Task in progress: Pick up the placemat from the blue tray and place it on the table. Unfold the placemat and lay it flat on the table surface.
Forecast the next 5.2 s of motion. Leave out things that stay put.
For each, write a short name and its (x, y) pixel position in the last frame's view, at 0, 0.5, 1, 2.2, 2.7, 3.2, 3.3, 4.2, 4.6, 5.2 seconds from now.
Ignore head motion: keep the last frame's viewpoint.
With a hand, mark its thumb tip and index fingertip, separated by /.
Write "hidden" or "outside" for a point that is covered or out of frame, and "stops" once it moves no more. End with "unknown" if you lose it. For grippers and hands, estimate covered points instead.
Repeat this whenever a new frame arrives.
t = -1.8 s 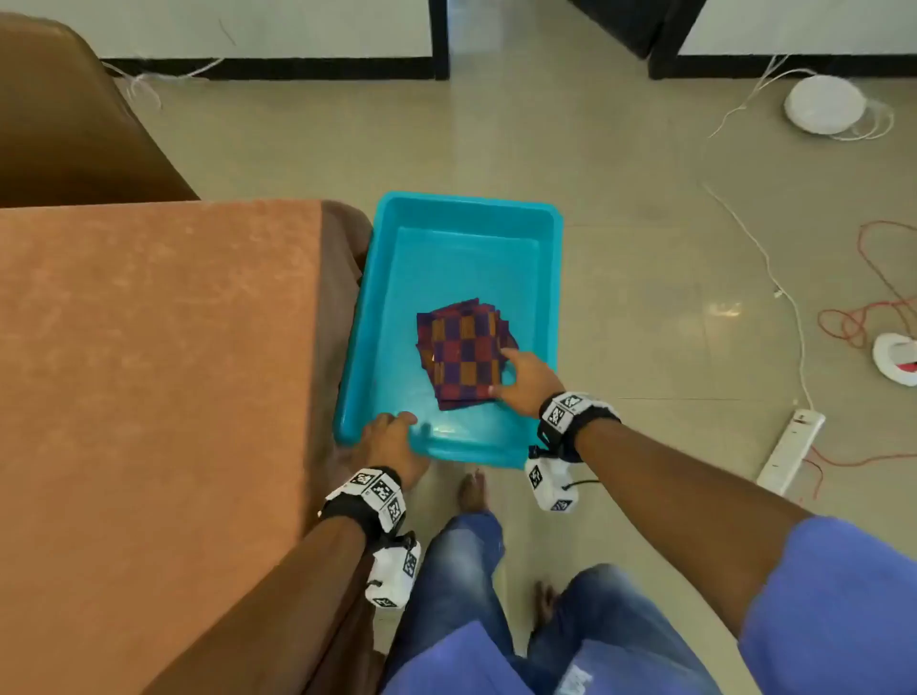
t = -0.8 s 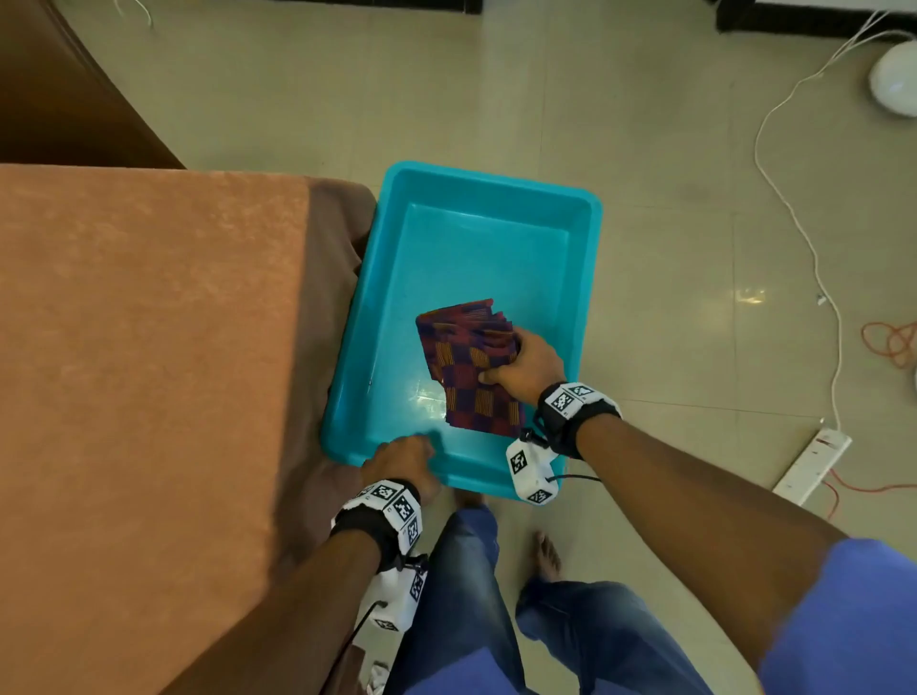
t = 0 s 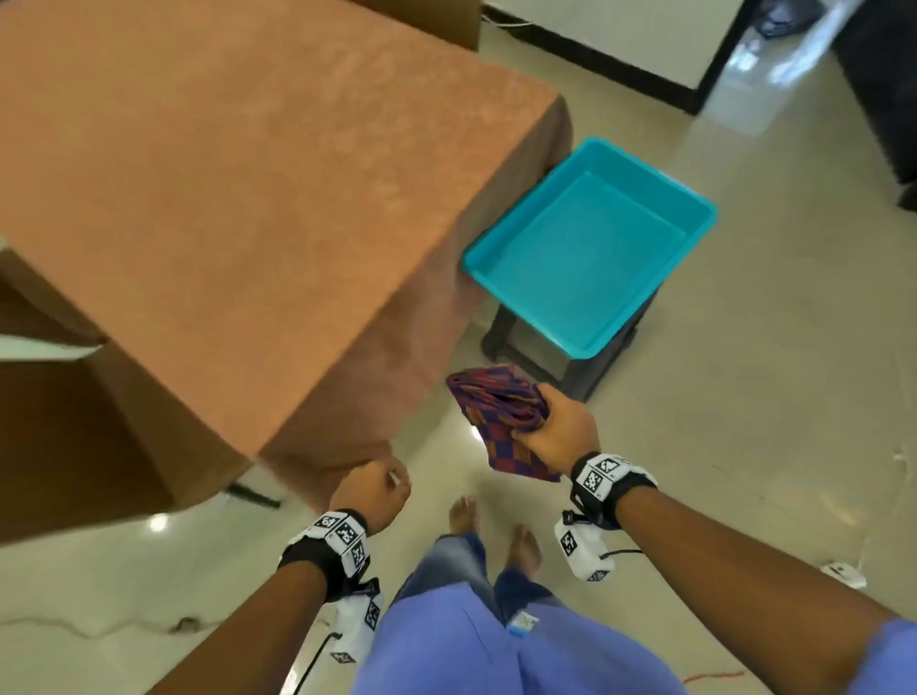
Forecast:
stack of folded checkered placemats: (500, 414) (239, 633) outside outside outside (184, 85) (164, 76) (177, 85) stops
left hand: (406, 483)/(408, 485) outside outside outside outside (55, 126)/(90, 98) (57, 130)/(92, 103) outside outside outside
right hand: (510, 428)/(520, 404) (245, 648)/(257, 612) outside outside outside (162, 80)/(198, 69) (138, 68)/(165, 54) outside outside outside

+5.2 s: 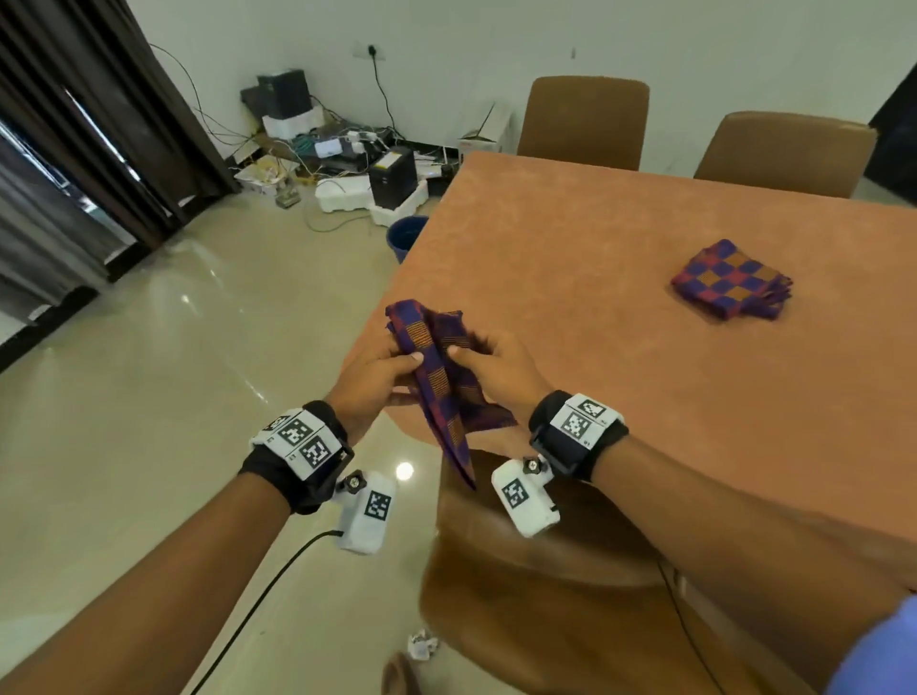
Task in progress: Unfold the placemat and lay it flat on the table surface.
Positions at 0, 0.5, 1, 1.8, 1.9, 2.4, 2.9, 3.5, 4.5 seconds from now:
purple checkered placemat: (443, 380) (402, 362) (451, 284) (449, 301) (448, 300) (472, 290) (559, 329) (581, 334) (578, 322)
left hand: (421, 356)/(438, 350) (301, 328)/(314, 324) (434, 190)/(439, 189) (429, 355)/(445, 319) (428, 357)/(445, 318) (430, 340)/(445, 308) (461, 322)/(480, 328) (482, 366)/(491, 357) (454, 302)/(455, 307)
right hand: (446, 348)/(440, 348) (492, 323)/(480, 312) (500, 343)/(513, 319) (476, 329)/(481, 330) (476, 325)/(487, 324) (521, 303)/(524, 301) (665, 358)/(673, 355) (548, 400)/(558, 365) (560, 393)/(549, 368)

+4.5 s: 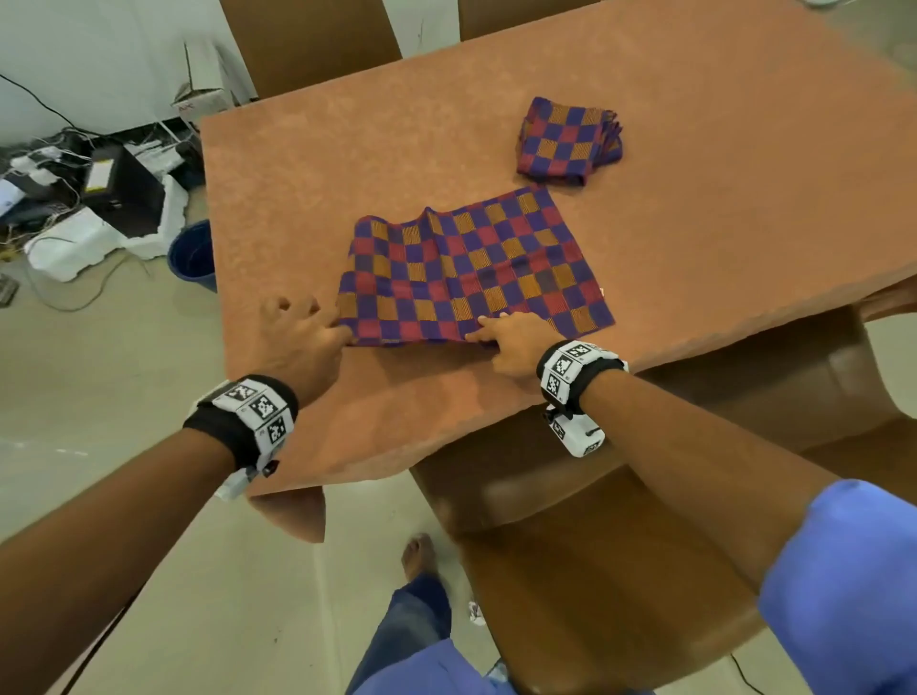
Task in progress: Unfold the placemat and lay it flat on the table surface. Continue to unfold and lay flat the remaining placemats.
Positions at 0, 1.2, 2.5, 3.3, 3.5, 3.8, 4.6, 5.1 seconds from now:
purple checkered placemat: (470, 274) (439, 306) (462, 294) stops
purple checkered placemat: hidden hidden (543, 123) (151, 225) (14, 275) outside (69, 158) (195, 51)
left hand: (328, 342)/(333, 344) (294, 266)/(287, 266) (406, 299)/(424, 247) (91, 250)/(90, 240) outside outside outside/(0, 133) (90, 72)/(97, 63)
right hand: (498, 359)/(469, 336) (431, 283)/(419, 246) (560, 116)/(558, 116) (125, 174)/(137, 184) (14, 221)/(20, 198) outside (75, 112)/(57, 105) (253, 27)/(242, 22)

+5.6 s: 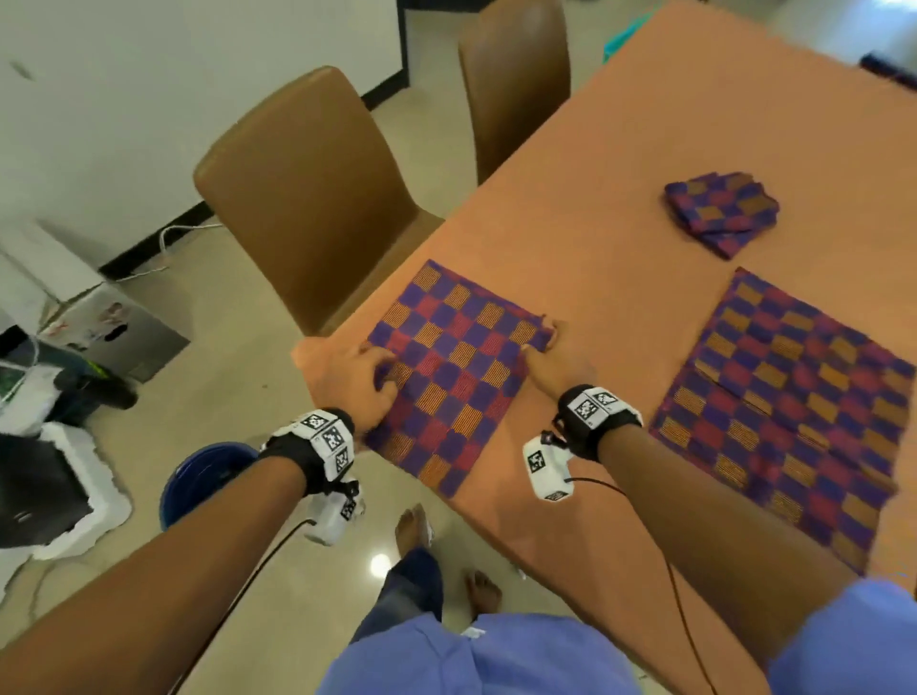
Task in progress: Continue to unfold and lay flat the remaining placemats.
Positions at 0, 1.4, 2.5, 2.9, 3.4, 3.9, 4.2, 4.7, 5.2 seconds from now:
purple checkered placemat: (788, 408) (788, 408) (788, 408) (788, 408) (788, 408) (788, 408) (788, 408) (810, 438) (782, 441)
purple checkered placemat: (449, 373) (433, 384) (547, 249) (549, 252) (532, 271) (519, 291) (515, 284) stops
left hand: (395, 384)/(391, 363) (389, 404)/(382, 400) (447, 292)/(423, 261) (438, 257)/(441, 230) (410, 296)/(423, 282) (389, 330)/(396, 312) (467, 369)/(474, 348) (623, 499)/(655, 477) (638, 496)/(631, 491)
right hand: (523, 346)/(538, 330) (448, 321)/(443, 265) (586, 311)/(595, 299) (564, 357)/(570, 336) (543, 380)/(565, 351) (532, 411)/(557, 383) (612, 463)/(624, 430) (792, 610)/(802, 559) (817, 627)/(803, 598)

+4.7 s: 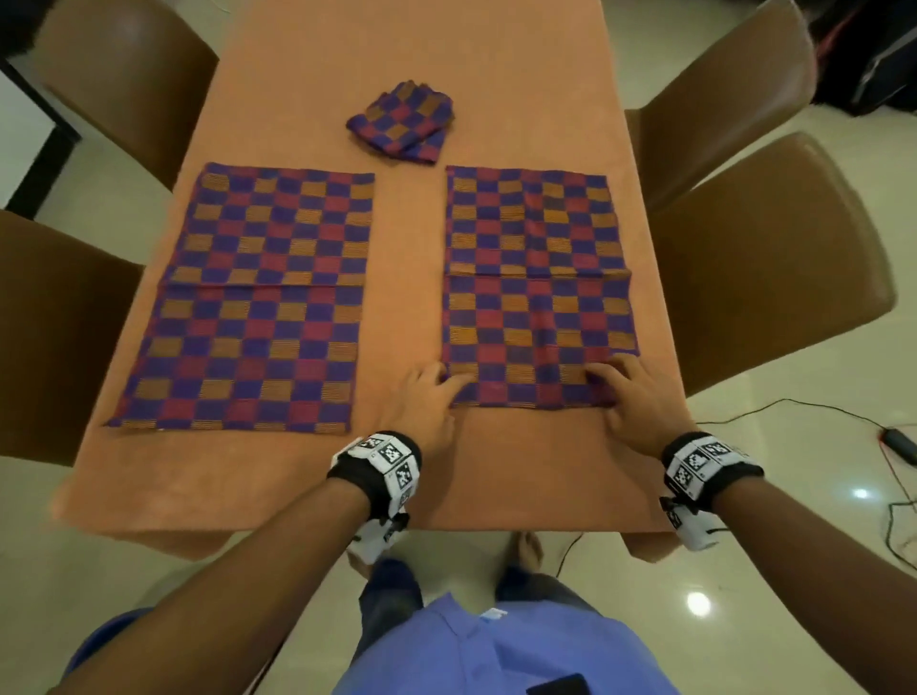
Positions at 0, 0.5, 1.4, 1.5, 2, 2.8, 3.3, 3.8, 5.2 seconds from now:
purple checkered placemat: (537, 278) (559, 291) (562, 253) stops
left hand: (445, 419)/(463, 382) (454, 408)/(450, 407) (726, 418)/(713, 407) (801, 397)/(786, 377) (906, 287)/(891, 278) (836, 66)/(809, 57) outside outside (545, 81)/(516, 108)
right hand: (603, 412)/(592, 369) (623, 411)/(606, 397) (775, 375)/(753, 369) (842, 336)/(818, 331) (913, 257)/(882, 252) (830, 43)/(805, 53) outside outside (478, 60)/(462, 73)

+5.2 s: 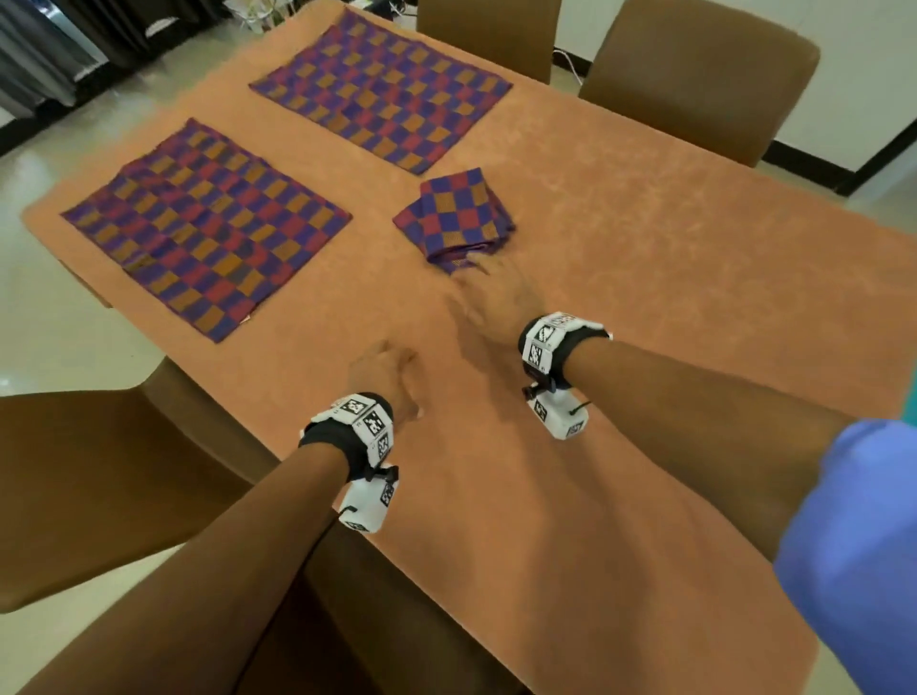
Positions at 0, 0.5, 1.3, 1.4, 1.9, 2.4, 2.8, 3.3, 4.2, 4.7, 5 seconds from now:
purple checkered placemat: (461, 209) (453, 210) (551, 369) (555, 383) (566, 436) (440, 402) (326, 257) (338, 359) (367, 364) (552, 496) (634, 554)
left hand: (422, 417)/(409, 351) (423, 418)/(414, 354) (506, 373)/(450, 297) (497, 371)/(460, 314) (512, 402)/(513, 356) (354, 320)/(390, 269) (225, 256)/(229, 205) (284, 429)/(279, 399) (362, 435)/(366, 438) (592, 614)/(580, 617) outside
right hand: (463, 303)/(461, 281) (449, 239)/(448, 244) (544, 284)/(534, 287) (555, 293)/(547, 295) (578, 366)/(566, 335) (500, 307)/(493, 304) (417, 265)/(394, 245) (397, 406)/(371, 390) (461, 354)/(458, 362) (672, 527)/(664, 515) (781, 607)/(795, 600)

